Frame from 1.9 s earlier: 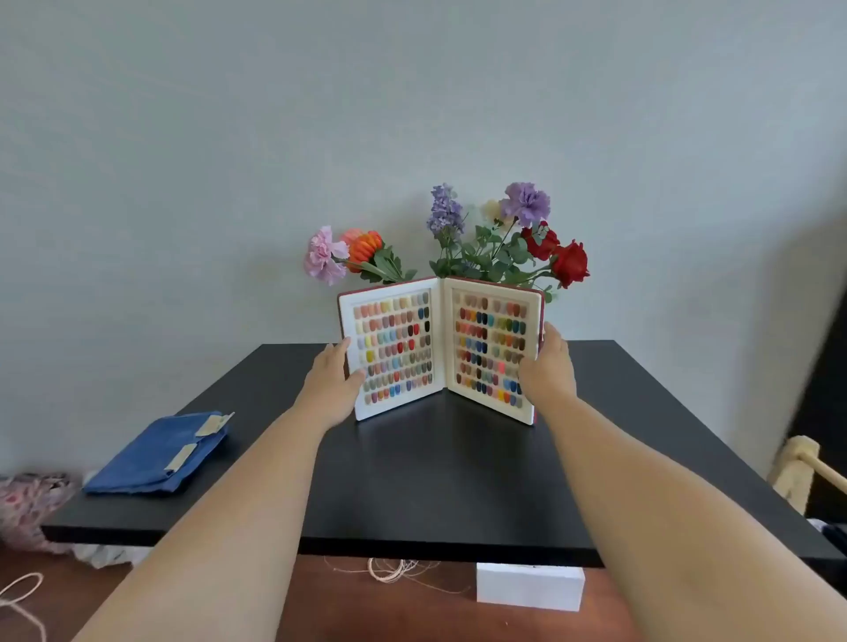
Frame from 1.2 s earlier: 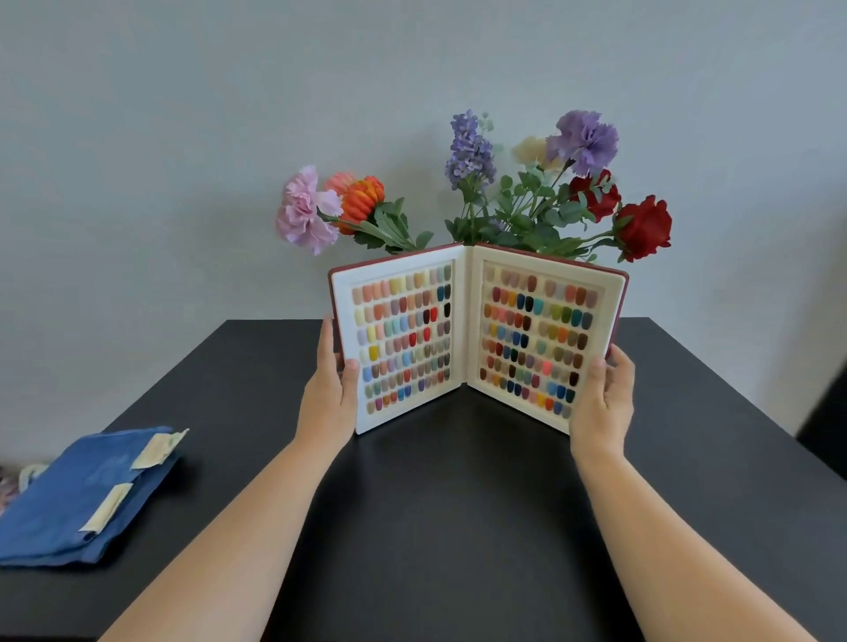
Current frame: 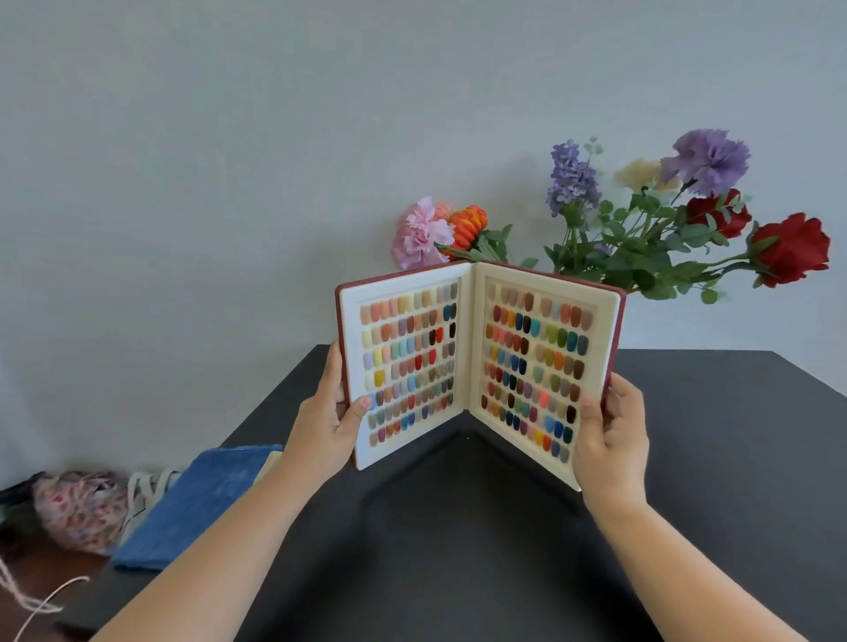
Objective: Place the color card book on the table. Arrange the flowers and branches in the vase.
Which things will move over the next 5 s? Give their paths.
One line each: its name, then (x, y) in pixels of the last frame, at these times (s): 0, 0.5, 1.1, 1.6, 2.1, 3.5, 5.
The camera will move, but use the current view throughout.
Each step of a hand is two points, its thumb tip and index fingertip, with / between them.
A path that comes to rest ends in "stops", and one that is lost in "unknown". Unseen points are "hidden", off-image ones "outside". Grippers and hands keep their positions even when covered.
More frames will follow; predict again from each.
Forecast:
nail color card book: (472, 355) (354, 358) (347, 316) (362, 308) (369, 303) stops
pink carnation: (421, 234) (421, 234) (421, 234) (421, 234) (421, 234) (421, 234) (495, 146)
large red rose: (790, 249) (790, 249) (790, 249) (790, 249) (790, 249) (790, 249) (656, 137)
left hand: (376, 396)/(346, 336) (266, 405)/(228, 344) (276, 348)/(259, 321) (295, 336)/(279, 313) (306, 332)/(292, 304) (431, 311)/(422, 292) (539, 227)/(552, 230)
right hand: (572, 399)/(592, 377) (440, 383)/(449, 360) (415, 326)/(418, 306) (434, 325)/(439, 309) (439, 321)/(446, 308) (552, 352)/(533, 349) (642, 207)/(626, 208)

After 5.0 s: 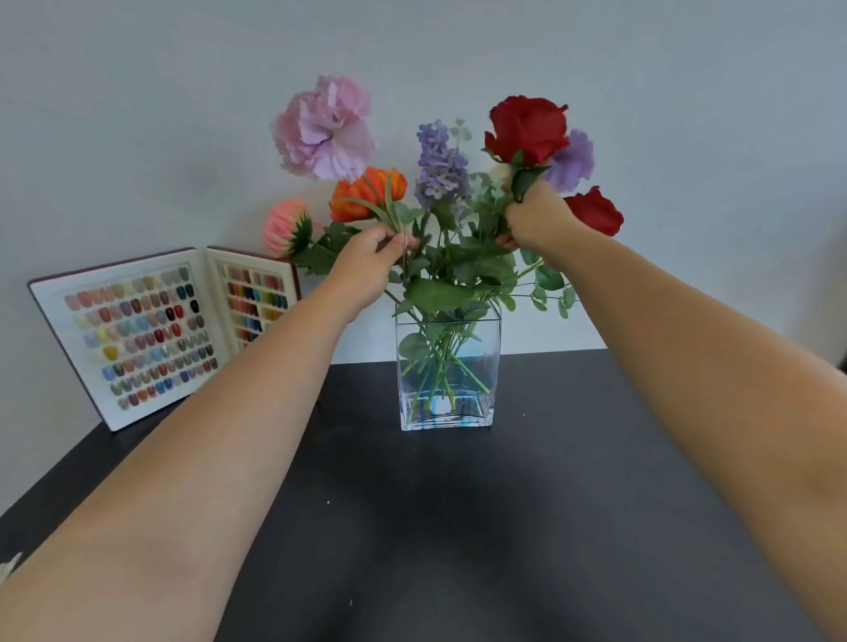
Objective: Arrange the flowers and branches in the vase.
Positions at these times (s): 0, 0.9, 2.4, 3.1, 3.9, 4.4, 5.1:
pink carnation: (324, 128) (351, 170) (328, 185) (328, 186) (298, 211) stops
orange flower: (368, 193) (325, 227) (301, 244) (299, 245) (330, 219) stops
large red rose: (527, 130) (498, 176) (572, 213) (572, 213) (572, 213) (534, 198) (455, 168)
dark red rose: (593, 213) (593, 213) (593, 213) (593, 213) (593, 213) (578, 190) (566, 187)
purple carnation: (569, 159) (569, 159) (569, 159) (569, 159) (569, 159) (542, 138) (530, 144)
green eucalyptus sprig: (553, 281) (553, 281) (553, 281) (553, 281) (553, 281) (595, 218) (546, 208)
left hand: (401, 235)/(415, 240) (411, 265)/(400, 278) (378, 233)/(386, 253) (379, 229)/(377, 238) (479, 317)/(486, 296) (528, 272)/(493, 254) (455, 238)/(418, 266)
right hand: (515, 213)/(499, 213) (470, 246)/(500, 227) (431, 198)/(425, 207) (421, 270)/(432, 276) (560, 303)/(555, 314) (534, 257)/(549, 227) (484, 259)/(530, 232)

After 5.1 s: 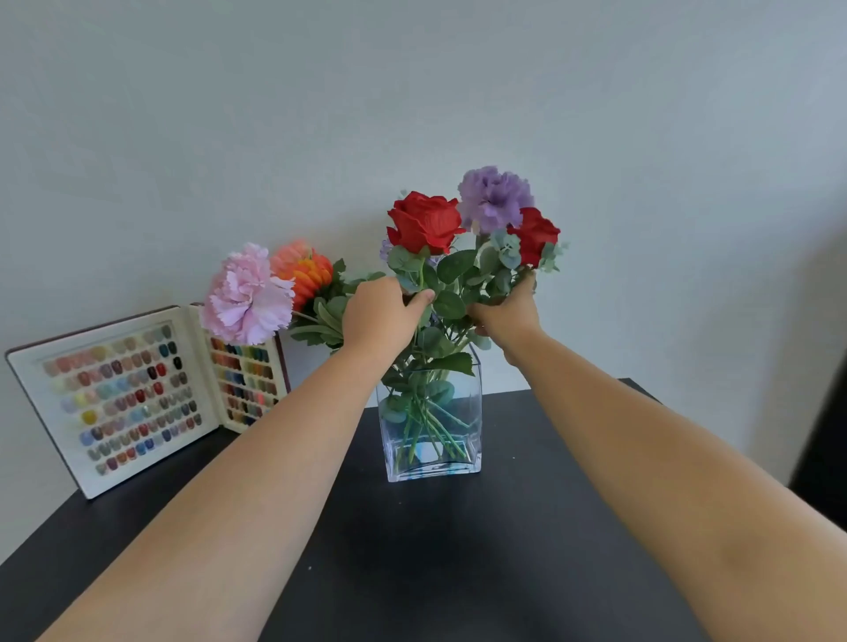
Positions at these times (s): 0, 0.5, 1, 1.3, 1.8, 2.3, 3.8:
large red rose: (425, 222) (395, 224) (415, 220) (427, 221) (450, 227) (465, 230) (476, 230)
dark red rose: (532, 236) (484, 180) (504, 218) (561, 235) (555, 228) (608, 252) (608, 252)
purple carnation: (495, 197) (431, 176) (457, 183) (507, 192) stops
green eucalyptus sprig: (510, 261) (465, 250) (472, 259) (528, 268) (564, 299) (688, 290) (647, 343)
left hand: (430, 287)/(395, 316) (426, 285)/(400, 310) (425, 292)/(408, 303) (427, 293)/(411, 302) (432, 302)/(416, 289) (457, 309)/(458, 303) (503, 337)/(490, 345)
right hand: (462, 305)/(505, 275) (477, 286)/(482, 236) (460, 314)/(486, 268) (522, 308)/(552, 266) (569, 317)/(577, 255) (686, 294)/(683, 231) (574, 389)/(577, 389)

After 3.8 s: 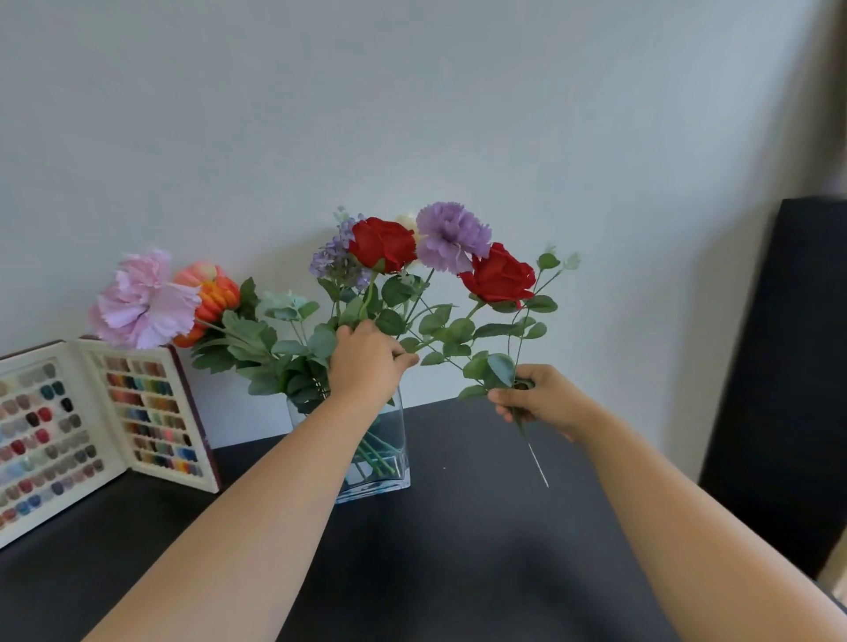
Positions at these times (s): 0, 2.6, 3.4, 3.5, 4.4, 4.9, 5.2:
pink carnation: (143, 302) (143, 302) (143, 302) (143, 302) (193, 281) (224, 287) (178, 305)
orange flower: (208, 298) (208, 298) (208, 298) (208, 298) (192, 332) (177, 336) (175, 355)
dark red rose: (499, 275) (389, 226) (416, 240) (416, 239) (408, 242) (407, 240) (390, 240)
purple carnation: (451, 236) (441, 244) (454, 248) (454, 248) (447, 253) stops
green eucalyptus sprig: (513, 355) (424, 336) (395, 336) (387, 330) (356, 323) (363, 320) (355, 330)
peach pink flower: (196, 275) (196, 275) (196, 275) (196, 275) (177, 295) (166, 308) hidden
left hand: (418, 350)/(408, 359) (376, 339)/(371, 342) (352, 354)/(362, 367) (352, 349)/(361, 368) (301, 358)/(284, 343) (300, 353)/(294, 378) (290, 361)/(288, 377)
right hand: (488, 396)/(493, 396) (418, 333)/(410, 331) (385, 365)/(391, 333) (384, 368)/(387, 346) (373, 371)/(370, 379) (364, 344)/(399, 363) (351, 369)/(377, 337)

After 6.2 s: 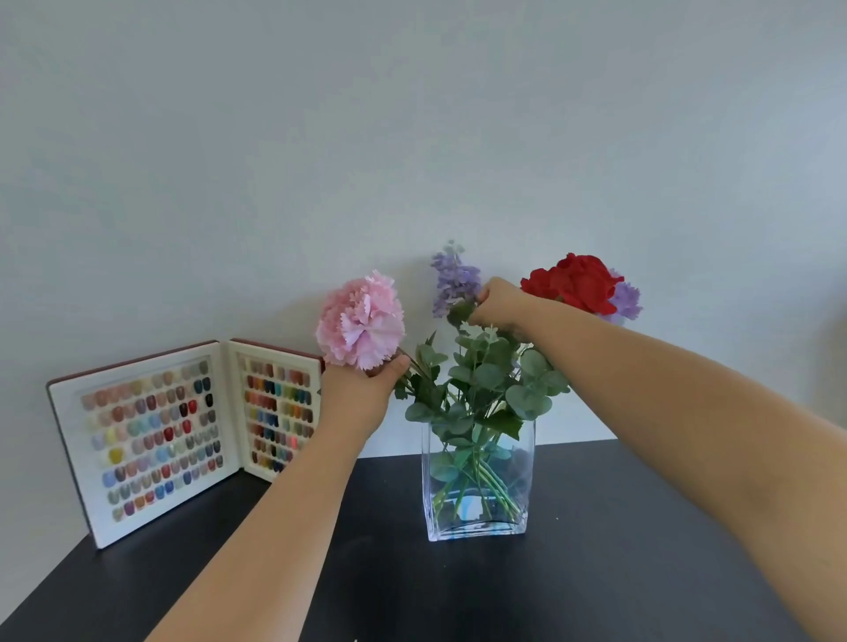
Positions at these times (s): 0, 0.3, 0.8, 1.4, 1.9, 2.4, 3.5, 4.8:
pink carnation: (361, 320) (359, 324) (376, 313) (353, 336) (406, 309) (448, 262) (429, 251) (362, 295)
orange flower: hidden hidden (328, 357) (333, 382) (340, 343) (378, 331) (411, 320) (356, 356)
lavender flower spike: (454, 279) (426, 270) (423, 265) (484, 306) stops
left hand: (403, 357)/(389, 348) (408, 357)/(401, 344) (403, 358)/(400, 375) (392, 391)/(385, 373) (385, 351)/(402, 339) (403, 348)/(378, 334) (423, 347)/(406, 333) (88, 589)/(86, 570)
right hand: (481, 323)/(486, 314) (457, 314)/(448, 297) (457, 312)/(448, 285) (508, 241)/(496, 212) (422, 342)/(424, 337) (448, 308)/(447, 309) (443, 303)/(450, 300) (283, 629)/outside

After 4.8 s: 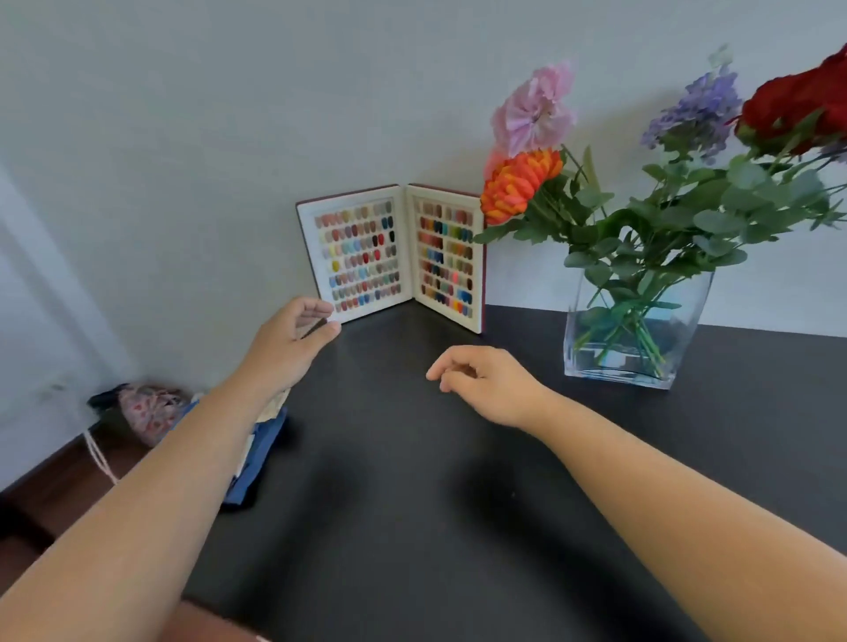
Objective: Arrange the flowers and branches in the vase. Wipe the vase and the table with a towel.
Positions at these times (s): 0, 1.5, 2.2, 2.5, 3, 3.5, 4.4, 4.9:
blue towel: (257, 447) (279, 400) (622, 393) (753, 406) (678, 318) (630, 340) (641, 340) (647, 334)
left hand: (336, 323)/(334, 313) (247, 385)/(263, 371) (559, 394)/(559, 370) (589, 286)/(561, 278) (619, 262)/(620, 252) (612, 264)/(613, 250) (612, 265)/(614, 254) (608, 272)/(591, 265)
right hand: (448, 374)/(429, 380) (324, 380)/(307, 394) (625, 374)/(618, 357) (732, 370)/(763, 372) (644, 360)/(651, 338) (616, 372)/(583, 343) (625, 377)/(595, 336) (626, 369)/(596, 333)

